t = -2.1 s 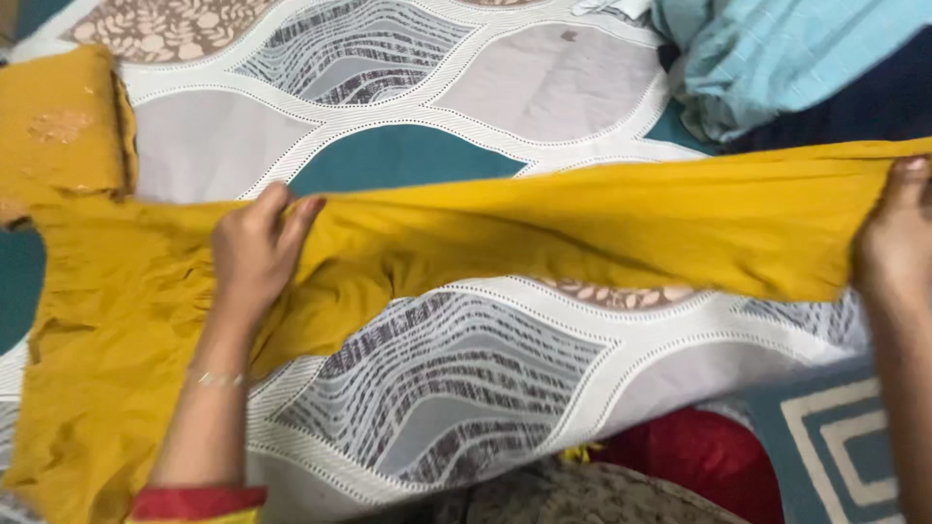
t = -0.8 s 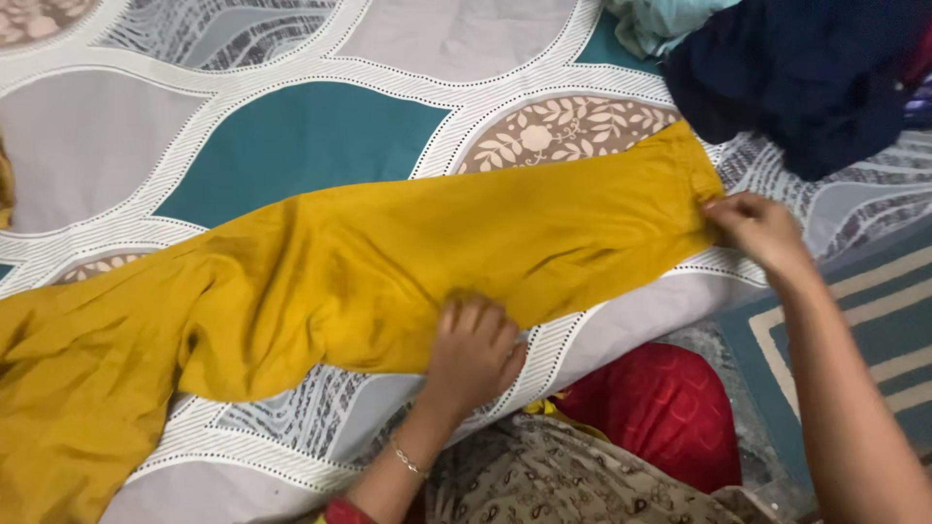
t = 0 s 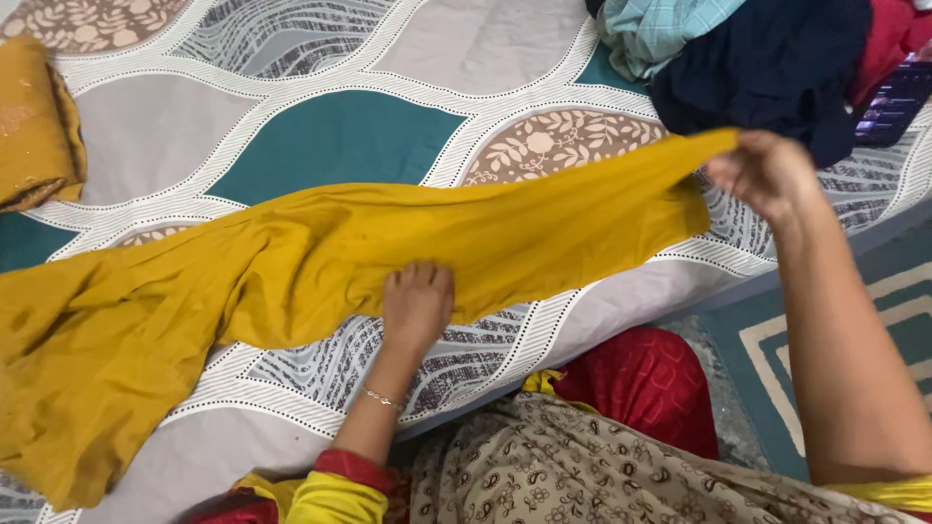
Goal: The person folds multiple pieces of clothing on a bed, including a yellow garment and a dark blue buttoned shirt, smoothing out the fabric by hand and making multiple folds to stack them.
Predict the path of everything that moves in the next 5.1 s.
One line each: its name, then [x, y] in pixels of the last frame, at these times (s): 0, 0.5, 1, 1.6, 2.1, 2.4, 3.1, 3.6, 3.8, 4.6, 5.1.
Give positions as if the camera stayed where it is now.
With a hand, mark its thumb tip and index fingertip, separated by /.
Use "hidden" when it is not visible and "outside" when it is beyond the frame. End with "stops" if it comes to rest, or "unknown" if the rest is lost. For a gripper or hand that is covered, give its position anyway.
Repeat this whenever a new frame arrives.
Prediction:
mustard yellow trousers: [309, 265] [304, 263] [309, 266] [315, 270] [315, 269] [318, 264] [313, 275] [334, 285] [339, 280] [338, 278] [327, 274]
left hand: [447, 287]/[443, 279] [444, 310]/[452, 294] [441, 268]/[431, 260] [459, 308]/[446, 310] [463, 313]/[450, 289] [466, 328]/[442, 294] [460, 330]/[433, 300] [459, 335]/[410, 296] [449, 324]/[432, 315] [422, 264]/[416, 251] [393, 209]/[396, 209]
right hand: [739, 143]/[716, 152] [732, 204]/[721, 213] [710, 138]/[701, 126] [706, 209]/[692, 198] [701, 209]/[686, 185] [701, 209]/[689, 183] [669, 160]/[698, 151] [705, 149]/[717, 157] [690, 169]/[708, 171] stops

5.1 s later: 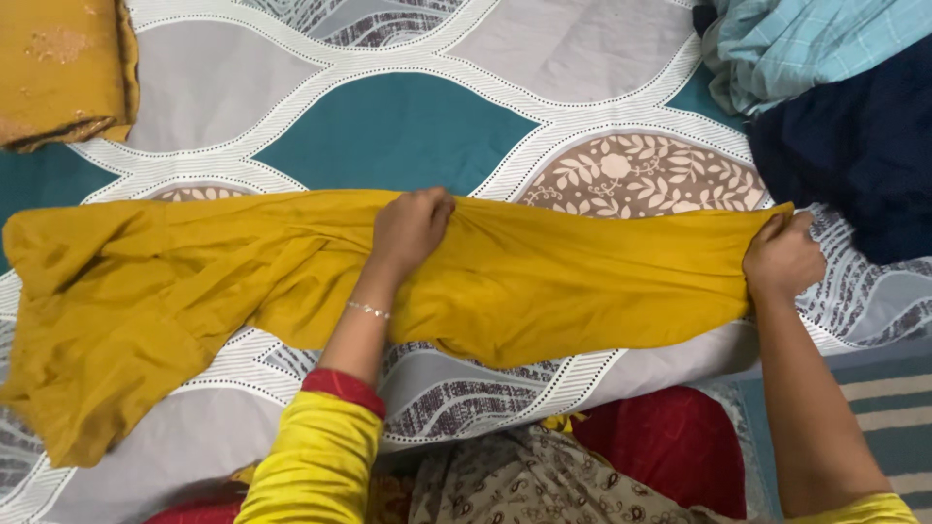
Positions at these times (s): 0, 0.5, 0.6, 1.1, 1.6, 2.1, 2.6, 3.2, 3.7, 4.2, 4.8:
mustard yellow trousers: [364, 259] [416, 271] [405, 270] [384, 291] [388, 284] [412, 258] [389, 254] [418, 243] [429, 260] [440, 283] [406, 313]
left hand: [449, 208]/[451, 208] [448, 207]/[431, 194] [438, 205]/[427, 197] [379, 249]/[382, 246] [382, 213]/[385, 215] [412, 185]/[426, 170] [337, 320]/[327, 314] [174, 314]/[80, 326] [38, 332]/[4, 334] [91, 382]/[53, 352] [34, 355]/[7, 355]
right hand: [777, 216]/[793, 230] [782, 214]/[798, 228] [775, 218]/[791, 228] [834, 223]/[834, 230] [749, 216]/[767, 180] [759, 201]/[787, 166] [611, 251]/[629, 213] [452, 291]/[430, 261] [475, 311]/[451, 298] [424, 369]/[408, 352] [351, 249]/[361, 249]

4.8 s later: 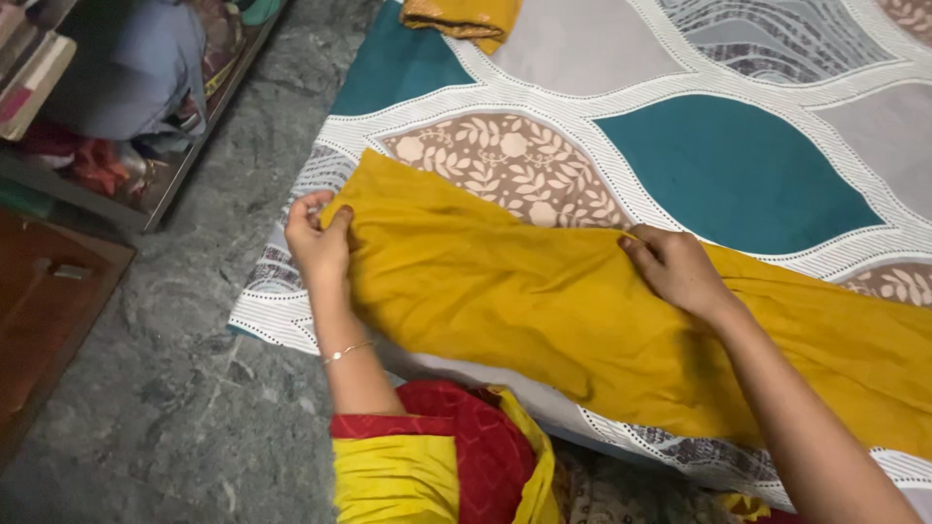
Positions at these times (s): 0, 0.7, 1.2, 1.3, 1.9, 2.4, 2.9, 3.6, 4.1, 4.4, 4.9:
mustard yellow trousers: [677, 342] [643, 274] [590, 271] [576, 267] [655, 281] [686, 350] [701, 356] [757, 343] [735, 339] [730, 341] [717, 326]
left hand: [350, 213]/[334, 203] [392, 264]/[363, 260] [412, 242]/[396, 236] [412, 234]/[393, 233] [365, 174]/[354, 160] [417, 126]/[408, 95] [439, 134]/[435, 123] [346, 96]/[337, 77] [376, 114]/[389, 100] [373, 112]/[379, 98] [528, 213]/[521, 182]
right hand: [637, 254]/[637, 257] [394, 205]/[388, 180] [483, 76]/[484, 70] [488, 71]/[494, 63] [461, 230]/[459, 213] [615, 267]/[619, 271] [644, 307]/[646, 269] [731, 254]/[718, 251] [708, 255]/[701, 254] [721, 233]/[716, 229] [760, 247]/[770, 228]

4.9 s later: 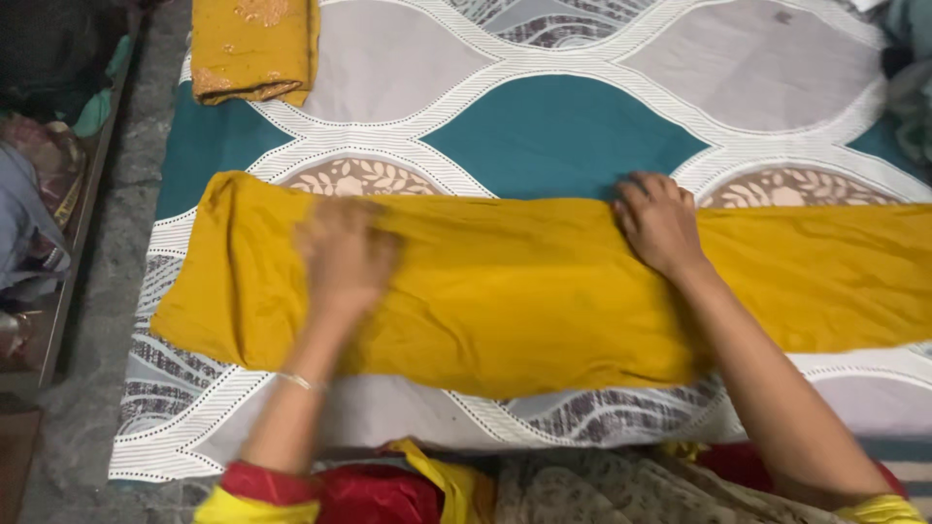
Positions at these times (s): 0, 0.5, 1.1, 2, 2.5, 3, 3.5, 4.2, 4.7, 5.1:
mustard yellow trousers: [597, 294] [573, 295] [587, 296] [567, 291] [575, 291] [581, 283] [581, 281] [581, 281] [575, 279] [549, 299]
left hand: [390, 244]/[376, 216] [499, 366]/[506, 335] [483, 352]/[482, 333] [395, 349]/[396, 324] [396, 325]/[360, 301] [350, 422]/[354, 401] [367, 429]/[368, 419] [363, 429]/[365, 419] [345, 451]/[358, 446] [362, 458]/[354, 437]
right hand: [615, 206]/[618, 185] [592, 401]/[589, 397] [503, 379]/[505, 339] [492, 381]/[478, 352] [476, 385]/[458, 334] [463, 376]/[468, 342] [665, 353]/[678, 328] [534, 426]/[528, 380] [590, 373]/[592, 353] [840, 338]/[838, 331]

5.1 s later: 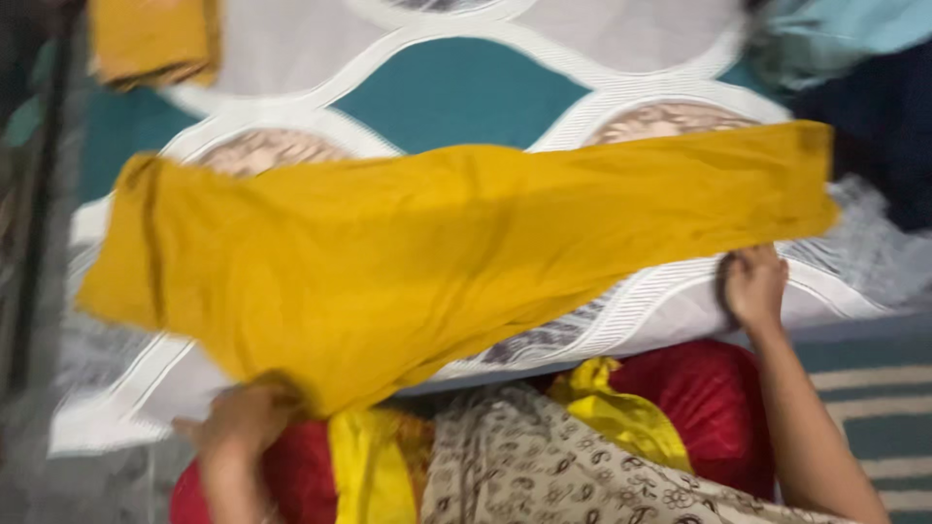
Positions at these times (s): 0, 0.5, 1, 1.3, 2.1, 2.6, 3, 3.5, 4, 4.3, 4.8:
mustard yellow trousers: [466, 247] [477, 244] [447, 258] [450, 256] [448, 168] [427, 185] [478, 198] [442, 203] [447, 209] [427, 204] [439, 211]
left hand: [294, 410]/[289, 394] [403, 175]/[410, 144] [342, 206]/[328, 180] [305, 205]/[313, 187] [305, 104]/[302, 105] [415, 217]/[399, 174] [157, 221]/[120, 214] [140, 248]/[145, 233] [24, 299]/outside [316, 219]/[289, 177] [204, 174]/[169, 170]
right hand: [736, 255]/[736, 250] [727, 158]/[711, 119] [742, 160]/[744, 148] [746, 138]/[749, 136] [738, 79]/[743, 71] [634, 103]/[688, 58] [350, 382]/[312, 313] [377, 340]/[333, 326] [355, 367]/[328, 336] stops

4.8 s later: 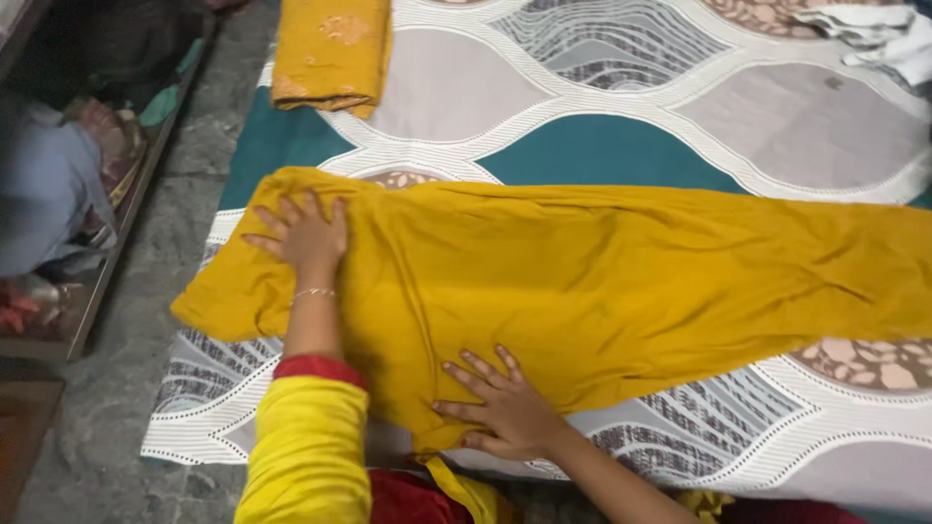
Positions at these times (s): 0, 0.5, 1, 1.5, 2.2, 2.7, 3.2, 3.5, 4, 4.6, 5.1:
mustard yellow trousers: [568, 291] [547, 303] [575, 287] [582, 273] [575, 260] [555, 276] [555, 276] [549, 269] [556, 275] [462, 284] [440, 281]
left hand: [345, 206]/[312, 194] [483, 309]/[468, 268] [667, 391]/[657, 339] [690, 358]/[674, 356] [675, 257]/[666, 225] [659, 254]/[646, 214] [659, 255]/[648, 210] [654, 253]/[643, 210] [656, 265]/[660, 216] [531, 249]/[529, 254] [400, 188]/[395, 206]
right hand: [460, 442]/[436, 406] [578, 296]/[604, 257] [753, 248]/[773, 218] [813, 216]/[829, 194] [684, 177]/[692, 177] outside outside outside outside [512, 347]/[512, 290] [674, 272]/[667, 263]

